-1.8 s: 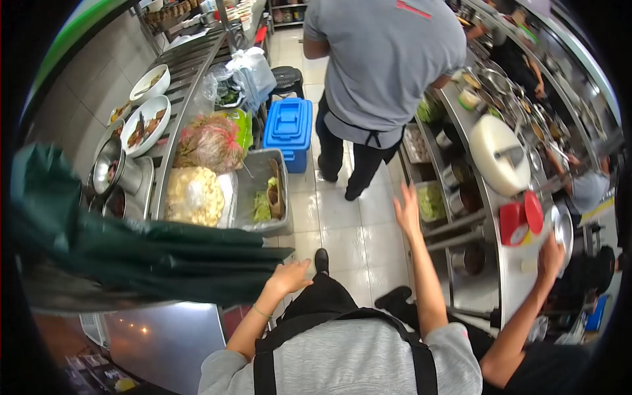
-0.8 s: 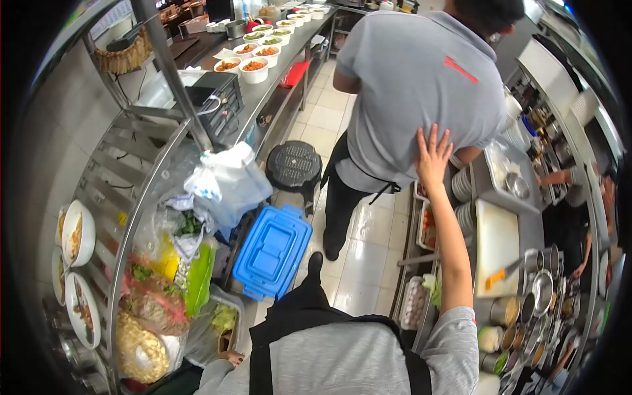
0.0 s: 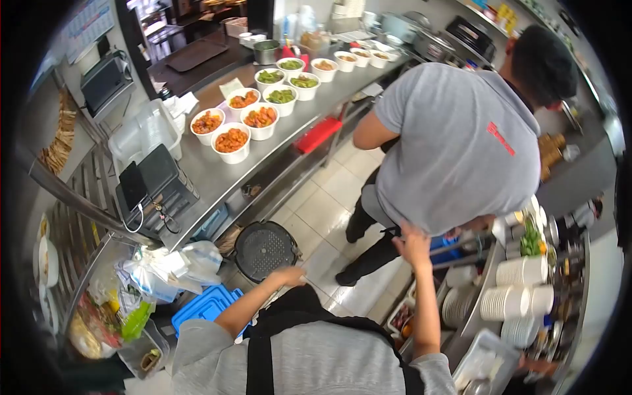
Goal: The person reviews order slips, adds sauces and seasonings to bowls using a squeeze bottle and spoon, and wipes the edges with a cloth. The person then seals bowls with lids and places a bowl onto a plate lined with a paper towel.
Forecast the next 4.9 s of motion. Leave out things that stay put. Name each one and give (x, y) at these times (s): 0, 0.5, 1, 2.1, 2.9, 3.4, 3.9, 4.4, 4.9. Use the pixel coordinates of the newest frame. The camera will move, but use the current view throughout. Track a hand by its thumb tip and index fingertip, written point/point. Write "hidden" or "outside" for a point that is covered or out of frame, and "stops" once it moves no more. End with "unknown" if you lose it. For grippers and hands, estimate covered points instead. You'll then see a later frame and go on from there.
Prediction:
pink order slip: (223, 110) (223, 110) (223, 110) (210, 87) (249, 35) (277, 16) outside outside (390, 11)
green order slip: hidden hidden hidden (202, 84) (239, 32) (264, 20) (317, 6) outside outside
left hand: (304, 282)/(304, 272) (234, 86)/(236, 89) (217, 90)/(214, 88) (204, 78)/(201, 80) (244, 34)/(239, 32) (263, 23)/(258, 20) (314, 9)/(311, 1) outside outside
right hand: (394, 243)/(402, 222) (380, 209)/(377, 211) (386, 171)/(383, 177) (215, 75)/(215, 76) (256, 22)/(255, 23) (282, 10)/(280, 11) outside outside (394, 6)/(394, 6)

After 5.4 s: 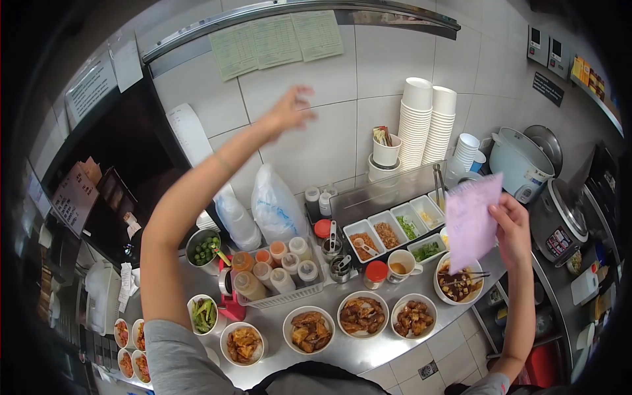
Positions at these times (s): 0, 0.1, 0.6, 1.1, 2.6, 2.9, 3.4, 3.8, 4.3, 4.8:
pink order slip: (472, 222) (447, 207) (276, 211) (281, 236) hidden hidden hidden hidden hidden hidden
left hand: (315, 116)/(310, 93) (318, 165)/(324, 146) (243, 233)/(255, 197) (238, 252)/(250, 216) unknown
right hand: (492, 208)/(490, 204) (469, 195)/(468, 189) (310, 199)/(309, 197) (332, 214)/(334, 190) unknown

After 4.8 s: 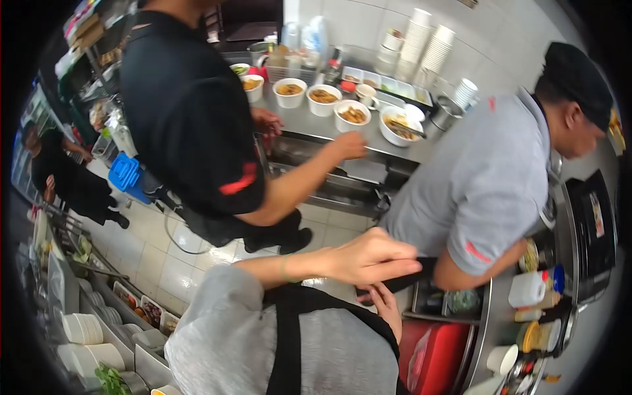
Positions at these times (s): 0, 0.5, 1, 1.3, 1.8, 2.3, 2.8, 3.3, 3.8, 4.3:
green order slip: (209, 71) (209, 71) (209, 71) (209, 71) (209, 71) (209, 71) (187, 44) (221, 22) outside outside
left hand: (412, 267)/(390, 270) (241, 236)/(238, 220) (119, 203)/(117, 200) (60, 160)/(43, 176) (114, 88)/(99, 95) (128, 57)/(115, 59) (170, 42)/(170, 38) (212, 23)/(215, 23) outside (209, 30)/(217, 21)
right hand: (371, 291)/(366, 278) (254, 257)/(244, 247) (144, 184)/(139, 182) (141, 161)/(140, 158) (183, 64)/(184, 66) (218, 63)/(222, 63) (189, 38)/(189, 40) (236, 8)/(240, 3) outside outside

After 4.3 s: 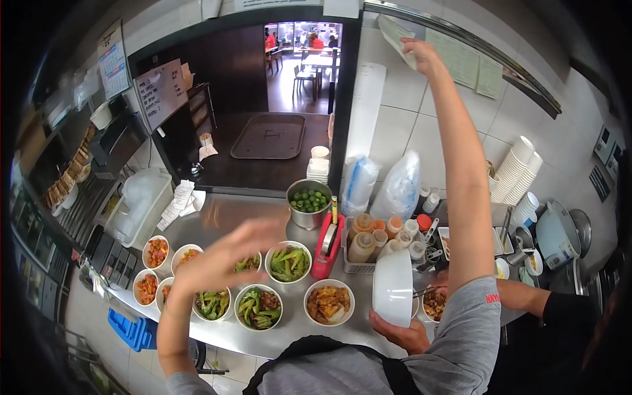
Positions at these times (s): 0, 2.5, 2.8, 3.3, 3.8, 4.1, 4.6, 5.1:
paper bowl of orange-red stir-fry: (156, 253) (171, 232) (180, 240) (182, 243) (204, 247) (232, 249) (292, 240) (413, 211)
left hand: (269, 282)/(284, 248) (151, 237)/(159, 228) (157, 243)/(165, 232) (156, 248)/(164, 237) (174, 250)/(184, 239) (197, 250)/(208, 239) (249, 250)/(255, 243) (381, 212)/(386, 213)
right hand: (403, 50)/(399, 38) (344, 216)/(340, 198) (312, 317)/(287, 313) (345, 319)/(324, 314) (430, 200)/(431, 199) (454, 234)/(448, 232) (453, 245)/(456, 244) (456, 242)/(456, 241)

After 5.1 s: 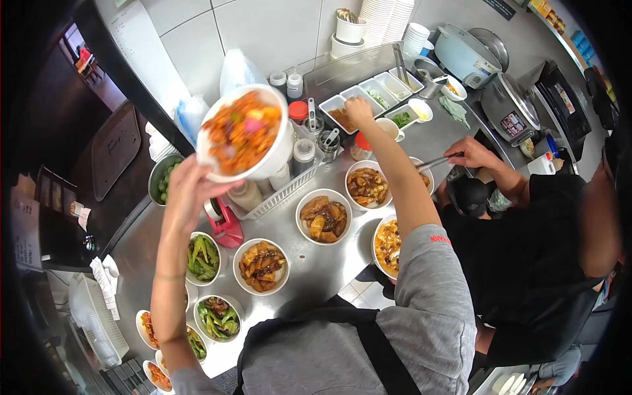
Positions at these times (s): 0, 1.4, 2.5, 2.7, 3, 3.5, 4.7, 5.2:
paper bowl of orange-red stir-fry: (244, 133) (283, 117) (112, 331) (112, 342) (124, 332) (124, 323) stops
small white measuring spoon: (342, 115) (296, 78) (97, 322) (129, 338) (137, 337) (138, 338) (125, 371) (278, 83)
left hand: (209, 164)/(221, 155) (242, 144)/(254, 147) (114, 351)/(117, 349) (116, 358)/(119, 359) (125, 346)/(129, 345) (124, 354)/(126, 352) (153, 382)/(153, 374) outside/(127, 389)
right hand: (349, 109)/(349, 108) (312, 69)/(309, 71) (102, 320)/(99, 318) (130, 331)/(126, 330) (141, 333)/(137, 333) (141, 333)/(137, 332) (130, 366)/(127, 364) (284, 87)/(290, 86)

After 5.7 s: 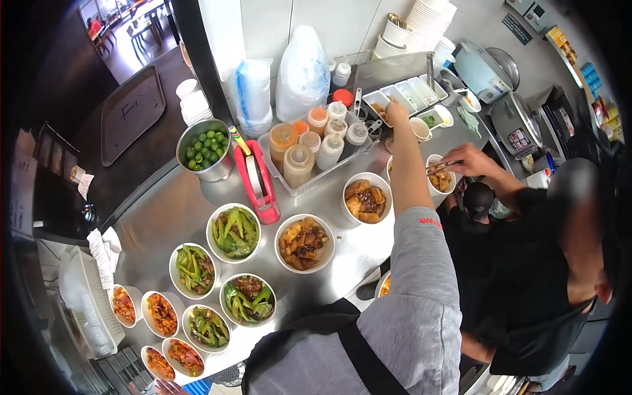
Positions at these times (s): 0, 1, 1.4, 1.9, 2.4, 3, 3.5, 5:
paper bowl of orange-red stir-fry: (158, 363) (158, 363) (158, 363) (158, 363) (155, 359) (146, 345) (142, 353) (140, 361)
small white measuring spoon: (381, 109) (363, 89) (160, 294) (167, 367) (142, 338) (144, 320) (364, 78) hidden
translucent squeeze bottle: (330, 151) (330, 151) (330, 151) (330, 151) (330, 151) (330, 151) (330, 151) (162, 307)
left hand: (159, 390)/(153, 383) (273, 156)/(305, 151) (152, 293)/(169, 268) outside/(164, 390) (150, 374)/(150, 364) (140, 357)/(139, 353) (136, 371)/(128, 380) (145, 375)/(137, 379)
right hand: (389, 113)/(388, 111) (380, 90)/(372, 88) (171, 287)/(162, 283) (176, 360)/(167, 362) (151, 334)/(142, 334) (153, 318)/(150, 315) (375, 98)/(375, 87) (171, 335)/(155, 300)

